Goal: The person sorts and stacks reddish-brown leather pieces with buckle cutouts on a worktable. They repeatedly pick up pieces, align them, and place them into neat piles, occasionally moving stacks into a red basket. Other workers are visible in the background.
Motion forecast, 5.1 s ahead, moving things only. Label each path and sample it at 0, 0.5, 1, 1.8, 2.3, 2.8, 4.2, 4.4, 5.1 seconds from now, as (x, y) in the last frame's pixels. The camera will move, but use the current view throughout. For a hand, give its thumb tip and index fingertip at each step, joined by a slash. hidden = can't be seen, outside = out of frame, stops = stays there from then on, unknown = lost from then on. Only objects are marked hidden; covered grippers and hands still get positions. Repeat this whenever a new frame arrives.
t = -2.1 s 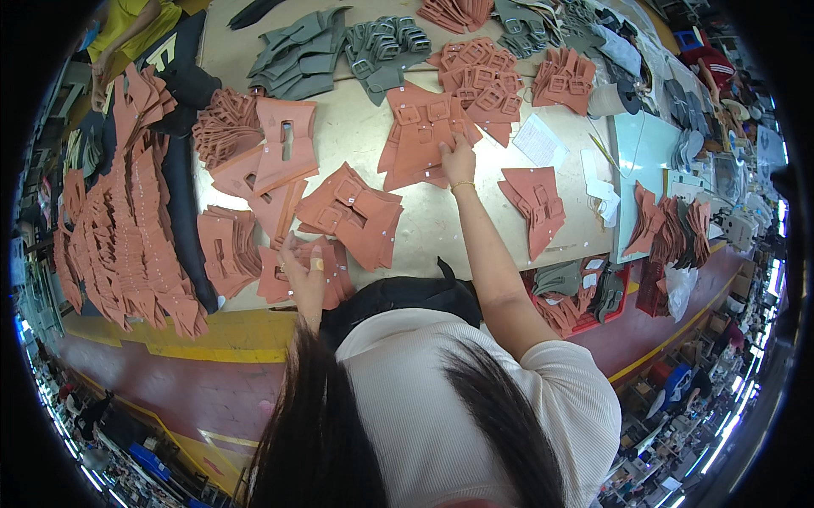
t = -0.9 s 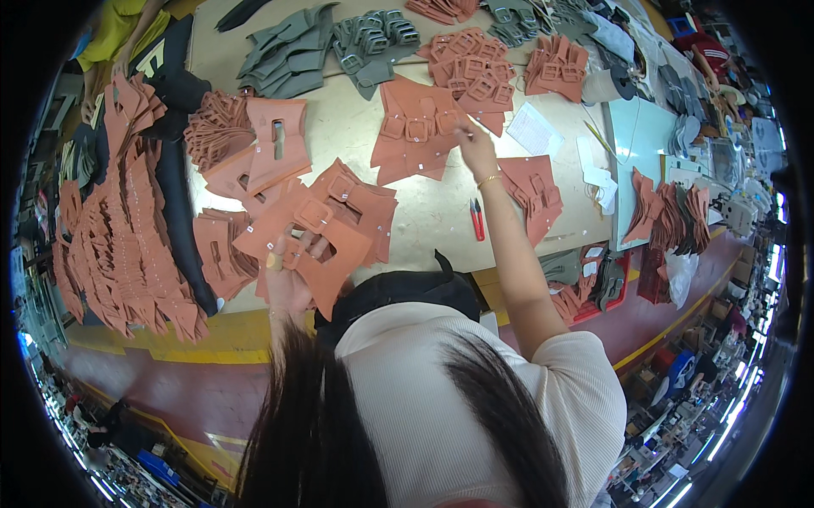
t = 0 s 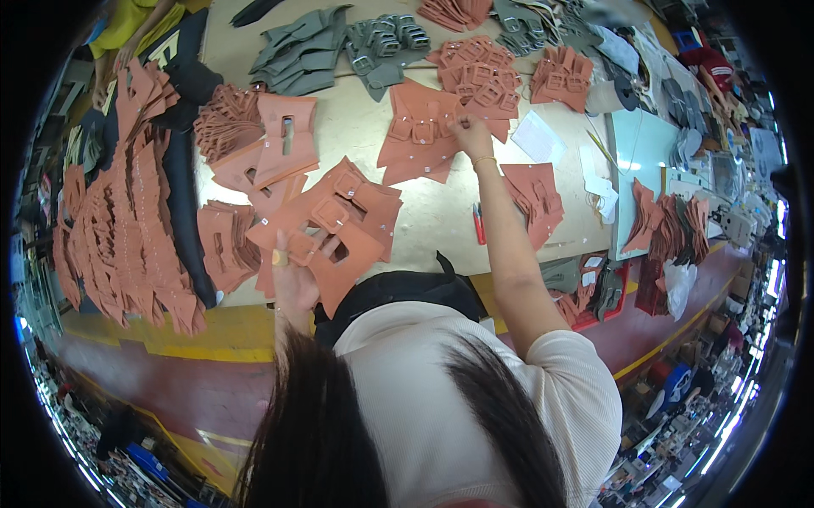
reddish-brown leather piece with two buckles: (318, 241) (315, 240) (311, 262) (292, 274) (310, 253) (306, 255) (305, 270) (302, 271) (296, 275)
reddish-brown leather piece with two buckles: (425, 127) (431, 115) (321, 241) (337, 232) (427, 209) (386, 220) (361, 240) (358, 242) (348, 236)
left hand: (277, 232)/(313, 216) (245, 244)/(309, 204) (240, 258)/(312, 202) (241, 277)/(291, 211) (225, 267)/(293, 208) (223, 271)/(284, 207) (224, 262)/(281, 213) (221, 264)/(279, 214) (217, 279)/(265, 221)
right hand: (448, 124)/(458, 122) (444, 96)/(444, 86) (371, 245)/(371, 228) (389, 251)/(387, 222) (468, 201)/(465, 171) (452, 212)/(432, 165) (398, 262)/(394, 182) (398, 270)/(389, 185) (405, 268)/(385, 191)

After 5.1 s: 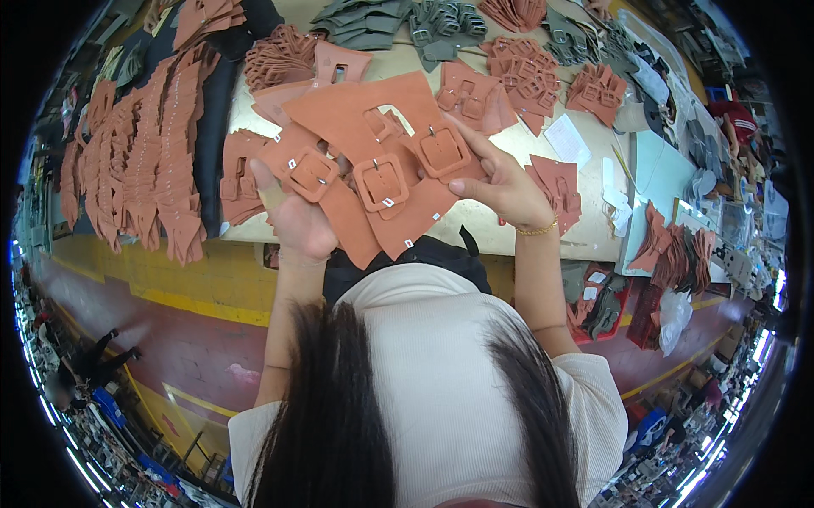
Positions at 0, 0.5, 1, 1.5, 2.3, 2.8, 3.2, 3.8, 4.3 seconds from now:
reddish-brown leather piece with two buckles: (331, 184) (327, 179) (352, 166) (350, 164) (348, 161) (334, 173) (333, 173) (329, 185) (354, 164)
reddish-brown leather piece with two buckles: (397, 152) (388, 140) (473, 134) (510, 142) (487, 143) (395, 150) (401, 148) (398, 149) (490, 154)
left hand: (247, 169)/(316, 124) (254, 181)/(323, 127) (258, 164)/(348, 122) (249, 173)/(344, 122) (350, 190)/(365, 125) (330, 188)/(354, 140) (328, 190)/(354, 142) (325, 204)/(355, 144) (264, 148)/(346, 116)
right hand: (450, 188)/(442, 119) (453, 188)/(437, 143) (514, 156)/(504, 115) (545, 161)/(534, 122) (516, 161)/(506, 120) (452, 157)/(436, 124) (453, 157)/(435, 139) (453, 167)/(433, 149) (523, 132)/(506, 104)

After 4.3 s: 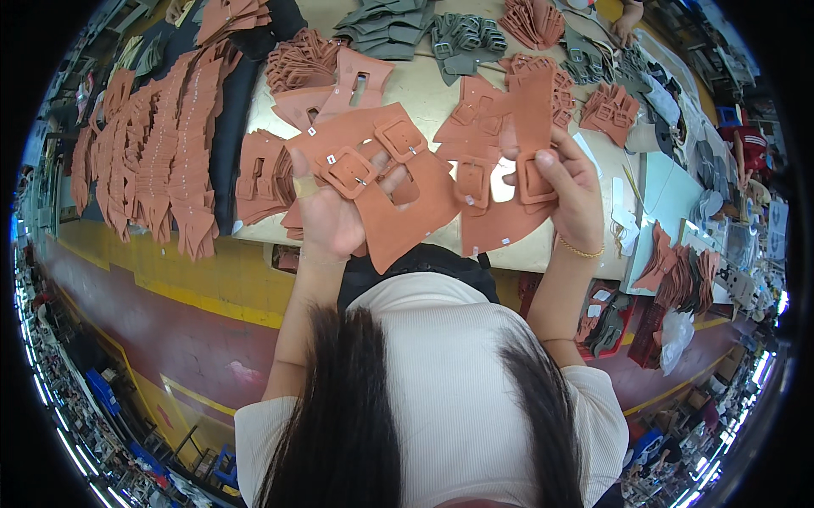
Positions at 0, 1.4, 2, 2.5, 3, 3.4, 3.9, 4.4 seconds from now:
reddish-brown leather piece with two buckles: (376, 173) (388, 213) (379, 204) (382, 192) (377, 182) (472, 118) (470, 126) (397, 130)
reddish-brown leather piece with two buckles: (509, 171) (404, 212) (391, 194) (388, 185) (383, 175) (479, 112) (476, 119) (401, 125)
left hand: (289, 151)/(370, 125) (364, 182)/(393, 168) (348, 175)/(375, 153) (344, 170)/(369, 147) (364, 186)/(368, 156) (304, 107)/(334, 93) (292, 158)/(309, 152) (302, 155)/(315, 151)
right hand: (542, 153)/(526, 124) (441, 193)/(428, 167) (455, 184)/(420, 181) (448, 183)/(406, 178) (427, 201)/(407, 193) (510, 116)/(490, 107) (495, 115)/(481, 112) (427, 134)/(411, 126)

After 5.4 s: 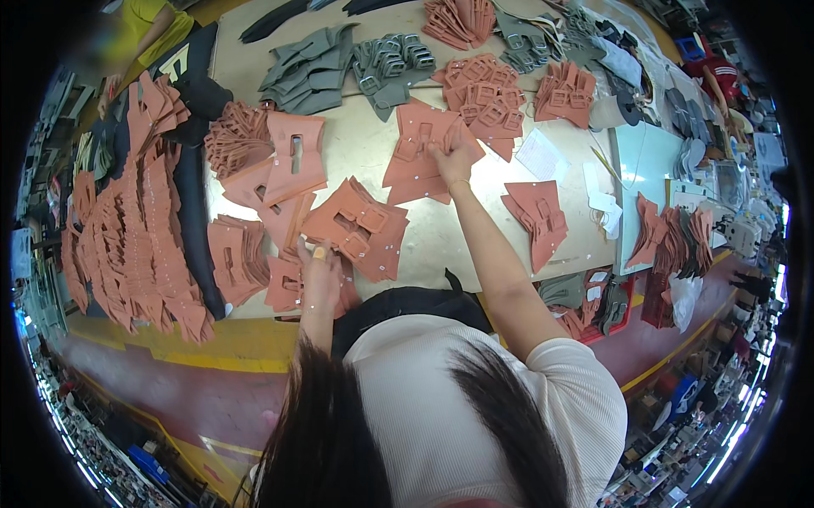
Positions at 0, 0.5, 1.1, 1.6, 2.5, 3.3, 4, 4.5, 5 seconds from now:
reddish-brown leather piece with two buckles: (430, 144) (414, 146) (347, 240) (349, 254) (515, 193) (498, 203) (354, 246) stops
reddish-brown leather piece with two buckles: hidden (418, 163) (347, 268) (345, 281) (327, 263) (314, 262) (330, 277) (338, 281) (338, 284)
left hand: (325, 242)/(305, 237) (305, 222)/(284, 208) (286, 246)/(338, 226) (286, 260)/(348, 224) (264, 253)/(317, 219) (249, 253)/(295, 213) (269, 254)/(313, 221) (264, 268)/(309, 233) (264, 256)/(320, 223)
right hand: (430, 148)/(447, 149) (436, 129)/(436, 127) (400, 242)/(411, 212) (381, 277)/(393, 240) (526, 226)/(528, 196) (507, 235)/(506, 200) (388, 272)/(381, 237) stops

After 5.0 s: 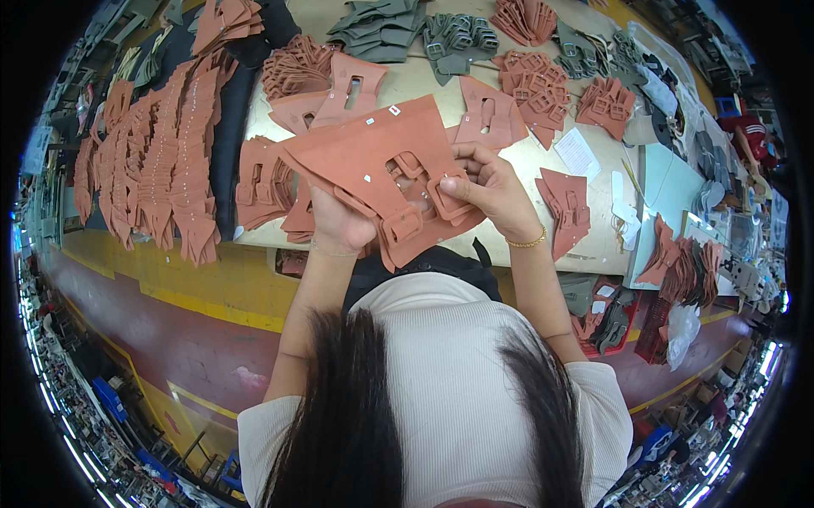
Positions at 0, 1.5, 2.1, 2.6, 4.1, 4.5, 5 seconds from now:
reddish-brown leather piece with two buckles: (397, 171) (409, 177) (415, 185) (399, 170) (403, 183) (404, 179) (403, 171)
reddish-brown leather piece with two buckles: (384, 190) (392, 199) (401, 201) (389, 190) (390, 197) (391, 194) (392, 187)
left hand: (319, 142)/(384, 127) (384, 182)/(398, 150) (368, 171)/(406, 148) (349, 152)/(387, 133) (360, 142)/(402, 129) (358, 142)/(402, 130) (344, 140)/(393, 128)
right hand: (443, 182)/(441, 153) (451, 142)/(453, 153) (486, 124)/(455, 142) (459, 151)/(460, 139) (387, 161)/(396, 151) (390, 152)/(403, 145) (527, 164)/(533, 162)

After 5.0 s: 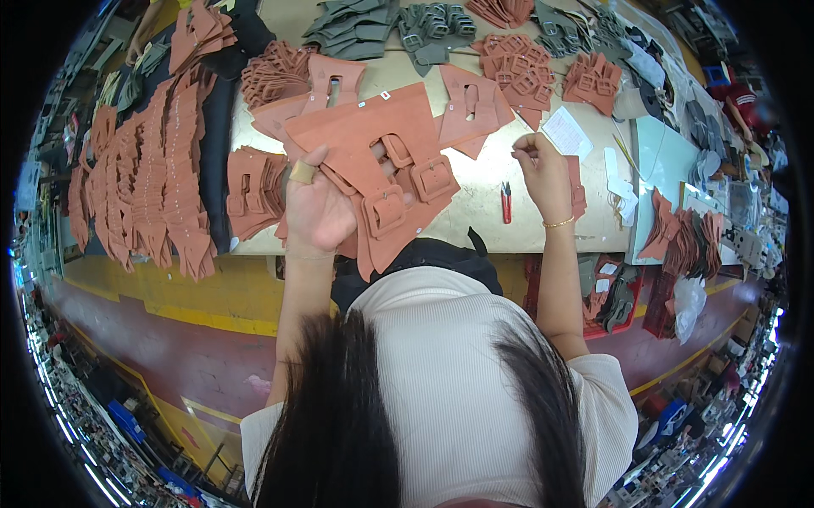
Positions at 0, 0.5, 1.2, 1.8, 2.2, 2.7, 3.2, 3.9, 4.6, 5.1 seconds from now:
left hand: (321, 144)/(372, 125) (317, 141)/(371, 125) (329, 163)/(364, 138) (337, 170)/(362, 148) (338, 170)/(364, 151) (343, 169)/(371, 151) (348, 170)/(371, 153) (353, 173)/(370, 154) (373, 181)/(381, 164) (383, 185)/(393, 172)
right hand: (514, 148)/(520, 145) (477, 140)/(469, 129) (419, 130)/(433, 120) (425, 145)/(432, 135) (421, 147)/(433, 145) (426, 148)/(435, 143) (433, 143)/(434, 141) (426, 152)/(437, 152) (418, 172)/(434, 164) (412, 176)/(424, 165)

